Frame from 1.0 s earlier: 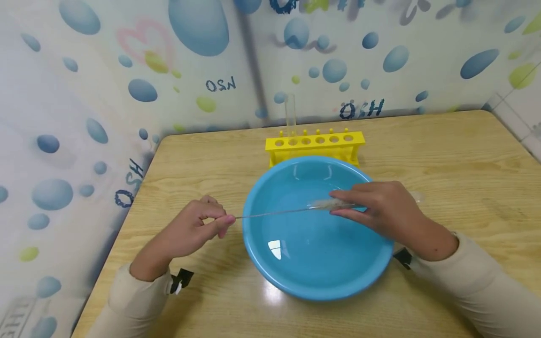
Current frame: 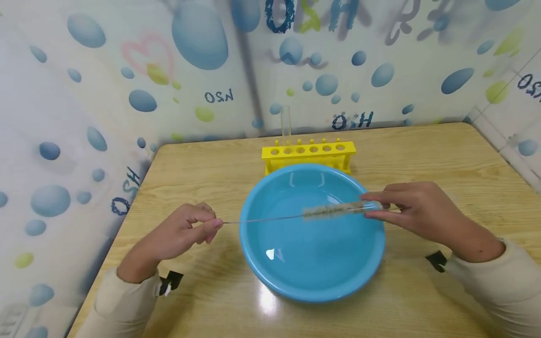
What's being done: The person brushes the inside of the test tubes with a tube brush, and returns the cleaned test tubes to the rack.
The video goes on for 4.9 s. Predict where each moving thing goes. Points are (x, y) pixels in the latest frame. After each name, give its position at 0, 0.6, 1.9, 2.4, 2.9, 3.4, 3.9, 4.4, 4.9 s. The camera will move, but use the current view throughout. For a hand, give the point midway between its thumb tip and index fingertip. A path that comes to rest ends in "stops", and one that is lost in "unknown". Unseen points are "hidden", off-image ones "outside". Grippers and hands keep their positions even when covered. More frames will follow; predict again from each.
wire tube brush: (284, 218) (277, 211) (295, 237) (296, 238) (295, 237) (295, 237) (293, 236) (287, 231) (256, 202)
clear glass test tube: (404, 203) (420, 163) (346, 129) stops
clear glass test tube: (287, 136) (287, 136) (287, 136) (287, 136) (286, 136) (285, 115) (349, 101) (368, 187) (370, 195)
left hand: (209, 232) (204, 218) (245, 230) (246, 229) (245, 230) (244, 229) (244, 228) (230, 218) (192, 197)
right hand: (363, 210) (387, 166) (336, 130) (321, 130) (281, 130) (279, 109) (340, 100) (333, 184) (333, 195)

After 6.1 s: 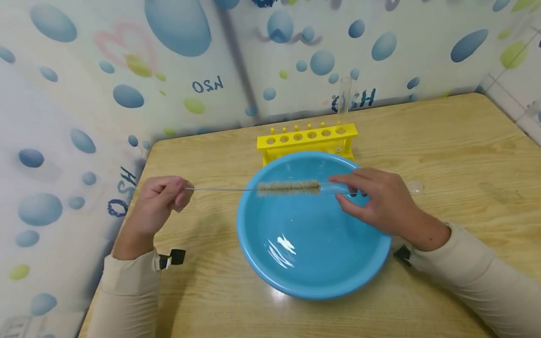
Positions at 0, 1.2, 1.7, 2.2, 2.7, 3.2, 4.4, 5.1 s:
wire tube brush: (245, 190) (283, 196) (286, 198) (306, 201) (327, 198) (331, 199) (327, 191) (327, 190)
clear glass test tube: (371, 189) (373, 190) (356, 192) (354, 195) (353, 194) (347, 195) (349, 190) (349, 189)
left hand: (176, 192) (214, 207) (215, 206) (239, 214) (259, 210) (272, 216) (257, 196) (264, 192)
right hand: (330, 192) (327, 194) (312, 196) (312, 204) (318, 205) (315, 207) (313, 194) (313, 192)

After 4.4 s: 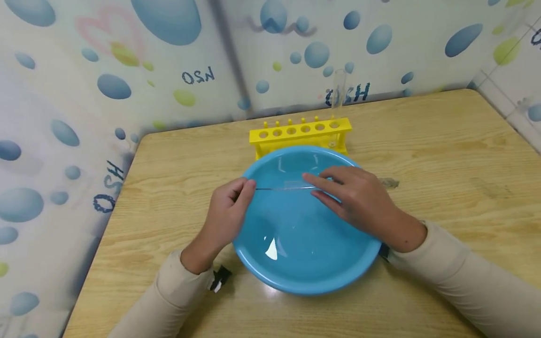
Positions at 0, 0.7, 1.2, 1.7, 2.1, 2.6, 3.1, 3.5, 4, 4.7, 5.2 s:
wire tube brush: (320, 187) (320, 186) (320, 191) (322, 194) (322, 192) (321, 192) (321, 191) (321, 190) (322, 192) (322, 193) (315, 198)
left hand: (248, 192) (255, 189) (261, 206) (257, 212) (253, 205) (246, 201) (248, 196) (253, 194) (260, 205) (254, 207) (246, 215)

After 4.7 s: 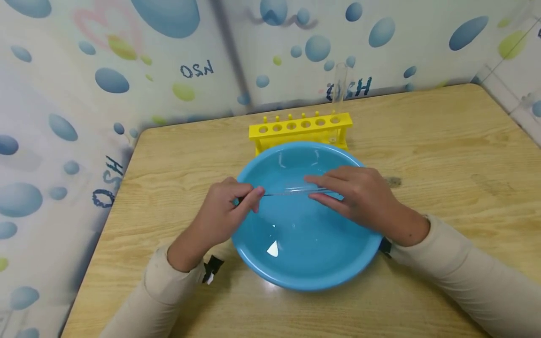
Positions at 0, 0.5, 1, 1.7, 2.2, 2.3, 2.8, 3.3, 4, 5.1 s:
wire tube brush: (322, 190) (315, 195) (306, 198) (296, 201) (290, 196) (289, 195) (280, 192) (262, 191) (249, 185) (274, 234)
clear glass test tube: (343, 187) (339, 190) (336, 193) (337, 194) (343, 189) (345, 187) (356, 182) (354, 181) (379, 171) (341, 112)
left hand: (253, 204) (245, 211) (236, 214) (222, 218) (217, 214) (215, 213) (204, 207) (181, 203) (163, 197) (211, 217)
right hand: (305, 193) (302, 197) (303, 201) (304, 200) (314, 195) (316, 193) (321, 189) (326, 186) (336, 178) (330, 114)

